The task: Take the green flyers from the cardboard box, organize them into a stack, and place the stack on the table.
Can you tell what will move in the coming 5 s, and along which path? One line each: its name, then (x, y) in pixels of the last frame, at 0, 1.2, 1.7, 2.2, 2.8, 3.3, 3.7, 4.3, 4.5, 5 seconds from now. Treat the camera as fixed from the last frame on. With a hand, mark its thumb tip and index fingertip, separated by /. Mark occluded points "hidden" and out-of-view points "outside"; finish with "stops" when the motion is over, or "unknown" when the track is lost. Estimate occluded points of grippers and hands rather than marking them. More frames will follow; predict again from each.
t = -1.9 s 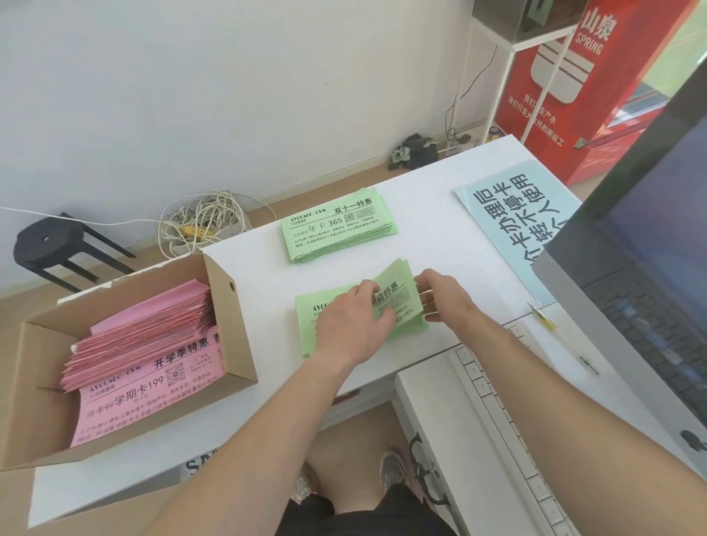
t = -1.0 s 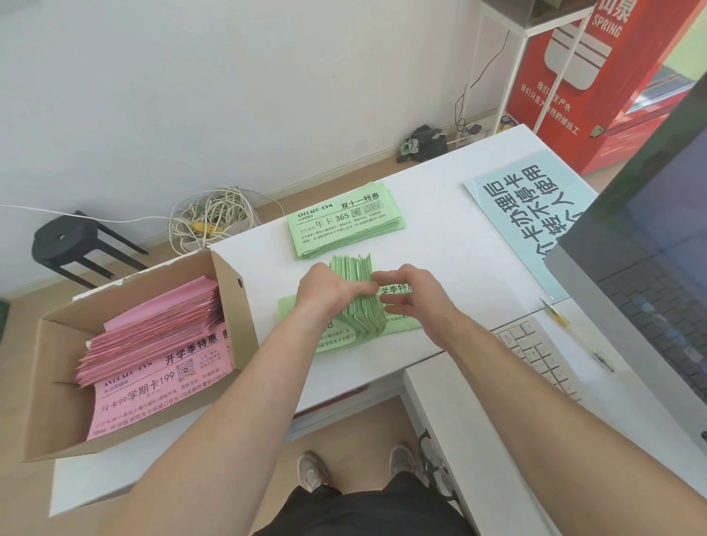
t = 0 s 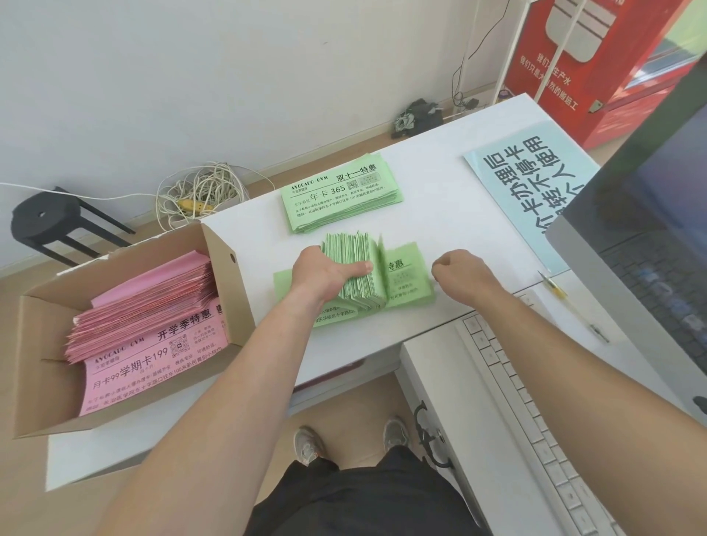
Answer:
left hand: (372, 262)/(334, 263) (373, 259)/(329, 254) (368, 259)/(326, 251) (359, 261)/(327, 254) (361, 265)/(340, 260) (354, 265)/(340, 263) (352, 264)/(335, 256) (347, 268)/(347, 266) (347, 268)/(347, 268) (349, 276)/(356, 273)
right hand: (444, 274)/(445, 282) (437, 276)/(429, 282) (436, 278)/(431, 283) (436, 278)/(431, 284) (434, 279)/(428, 286) (436, 278)/(434, 288) (436, 278)/(432, 287) (434, 278)/(432, 286) (438, 282)/(434, 287) (435, 276)/(429, 284)

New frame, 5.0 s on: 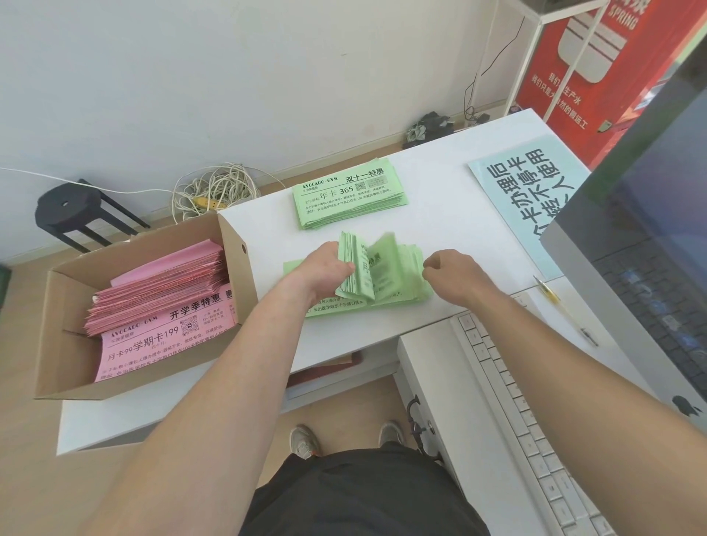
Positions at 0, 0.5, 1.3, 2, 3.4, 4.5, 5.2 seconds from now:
green flyer stack printed 88: (358, 279) (357, 280) (358, 280) (357, 278) (361, 270) (362, 234) (362, 234)
left hand: (351, 268)/(359, 266) (346, 273)/(362, 269) (345, 274)/(362, 273) (352, 269)/(358, 257) (327, 312)/(294, 250) (323, 199)/(322, 197) (333, 189)/(351, 184)
right hand: (432, 273)/(427, 280) (428, 267)/(425, 266) (424, 269)/(416, 262) (411, 261)/(409, 243) (409, 301)/(420, 229) (394, 188)/(411, 176) (363, 179)/(384, 178)

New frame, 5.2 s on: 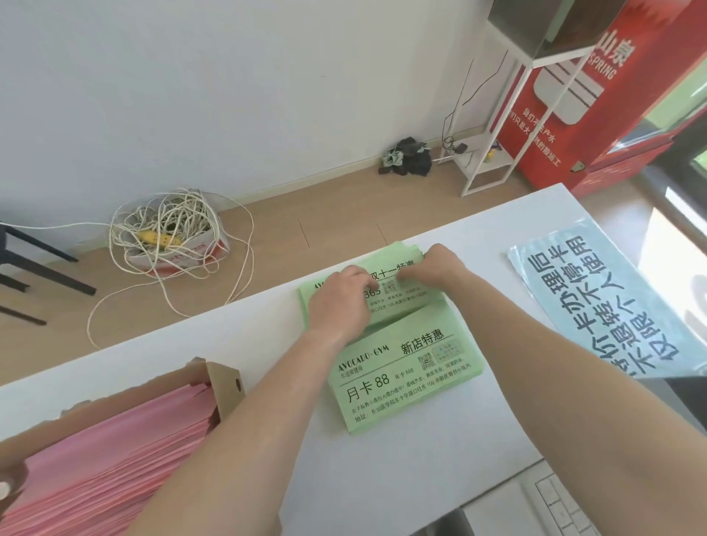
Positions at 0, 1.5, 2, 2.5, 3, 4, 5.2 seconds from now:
left hand: (357, 295)/(378, 285) (370, 290)/(376, 280) (385, 279)/(375, 283) (375, 254)/(368, 263) (356, 265)/(357, 262) (355, 278)/(358, 268) (345, 274)/(352, 264)
right hand: (395, 281)/(416, 274) (403, 268)/(419, 275) (398, 247)/(402, 270) (399, 254)/(378, 264) (412, 244)/(402, 251) (437, 276)/(414, 279) (419, 245)/(420, 270)

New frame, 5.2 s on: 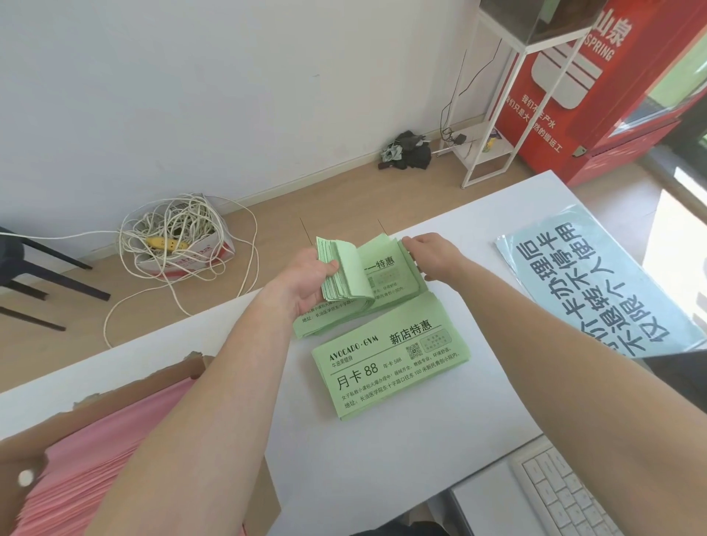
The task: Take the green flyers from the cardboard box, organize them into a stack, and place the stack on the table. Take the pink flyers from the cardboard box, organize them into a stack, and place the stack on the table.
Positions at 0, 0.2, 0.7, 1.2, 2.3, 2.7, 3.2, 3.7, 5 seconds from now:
left hand: (334, 269)/(341, 260) (336, 270)/(341, 260) (337, 270)/(348, 258) (342, 274)/(356, 259) (349, 282)/(352, 260) (328, 297)/(287, 266) (342, 321)/(293, 263) (349, 328)/(335, 248) (299, 317)/(263, 257)
right hand: (405, 239)/(408, 263) (407, 242)/(410, 265) (407, 246)/(412, 264) (406, 248)/(412, 265) (406, 249)/(412, 266) (387, 265)/(408, 251) (383, 292)/(403, 242) (397, 309)/(351, 241) (345, 292)/(342, 239)

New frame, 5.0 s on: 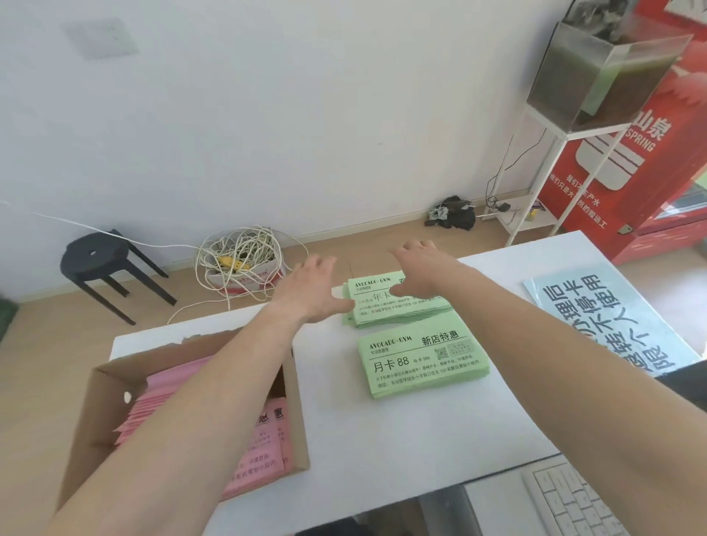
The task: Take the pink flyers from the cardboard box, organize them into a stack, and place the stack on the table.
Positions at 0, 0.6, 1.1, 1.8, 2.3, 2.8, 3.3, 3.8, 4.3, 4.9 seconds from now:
pink anniversary flyer stack: (160, 396) (223, 380) (232, 382) (231, 367) (206, 353) (270, 326) (425, 416) (416, 417) (409, 418) (409, 419)
left hand: (354, 302)/(333, 256) (185, 442)/(169, 388) (180, 455)/(173, 379) (170, 417)/(171, 363) (128, 403)/(130, 363) (178, 381)/(194, 321) (384, 464)/(388, 415) (398, 464)/(394, 417) (388, 471)/(385, 414) (393, 476)/(377, 403)
right hand: (391, 289)/(394, 252) (215, 426)/(215, 369) (229, 429)/(216, 367) (230, 390)/(225, 357) (193, 383)/(193, 350) (264, 380)/(268, 332) (467, 474)/(466, 429) (465, 464)/(457, 430) (459, 470)/(458, 416) (460, 473)/(465, 413)

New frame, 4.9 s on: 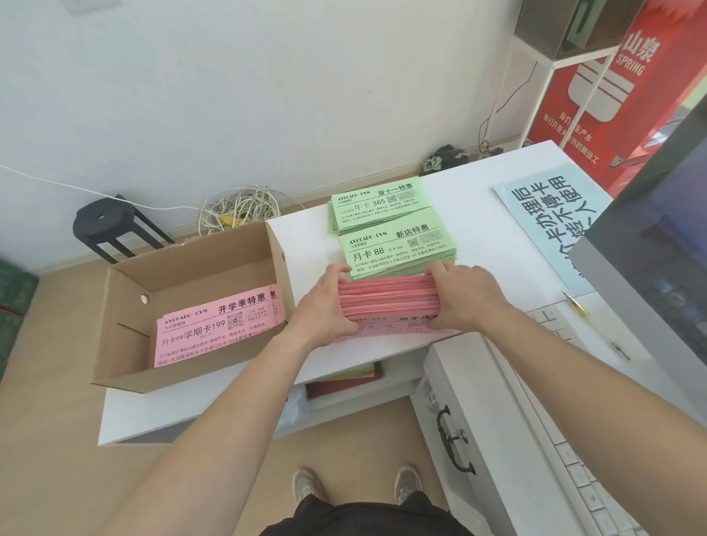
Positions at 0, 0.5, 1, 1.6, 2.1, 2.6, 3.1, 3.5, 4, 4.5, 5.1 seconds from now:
green flyer stack printed 88: (398, 243) (398, 243) (398, 243) (398, 243) (398, 243) (398, 243) (398, 243) (398, 243) (398, 243) (391, 241) (460, 224)
pink anniversary flyer stack: (389, 304) (398, 302) (397, 306) (398, 302) (395, 304) (388, 307) (389, 314) (390, 319) (395, 325) stops
left hand: (367, 326)/(352, 272) (357, 325)/(343, 283) (354, 335)/(342, 293) (366, 327)/(351, 288) (363, 324)/(354, 289) (360, 340)/(345, 304) (360, 332)/(345, 306) (364, 323)/(348, 327) (359, 281)/(322, 257) (378, 275)/(335, 225) (449, 248)/(403, 207)
right hand: (424, 322)/(429, 277) (437, 322)/(454, 275) (432, 327)/(448, 291) (425, 332)/(443, 279) (419, 320)/(434, 281) (416, 330)/(426, 287) (413, 328)/(420, 290) (414, 314)/(422, 306) (437, 254)/(463, 225) (433, 270)/(442, 204) (505, 252)/(510, 186)

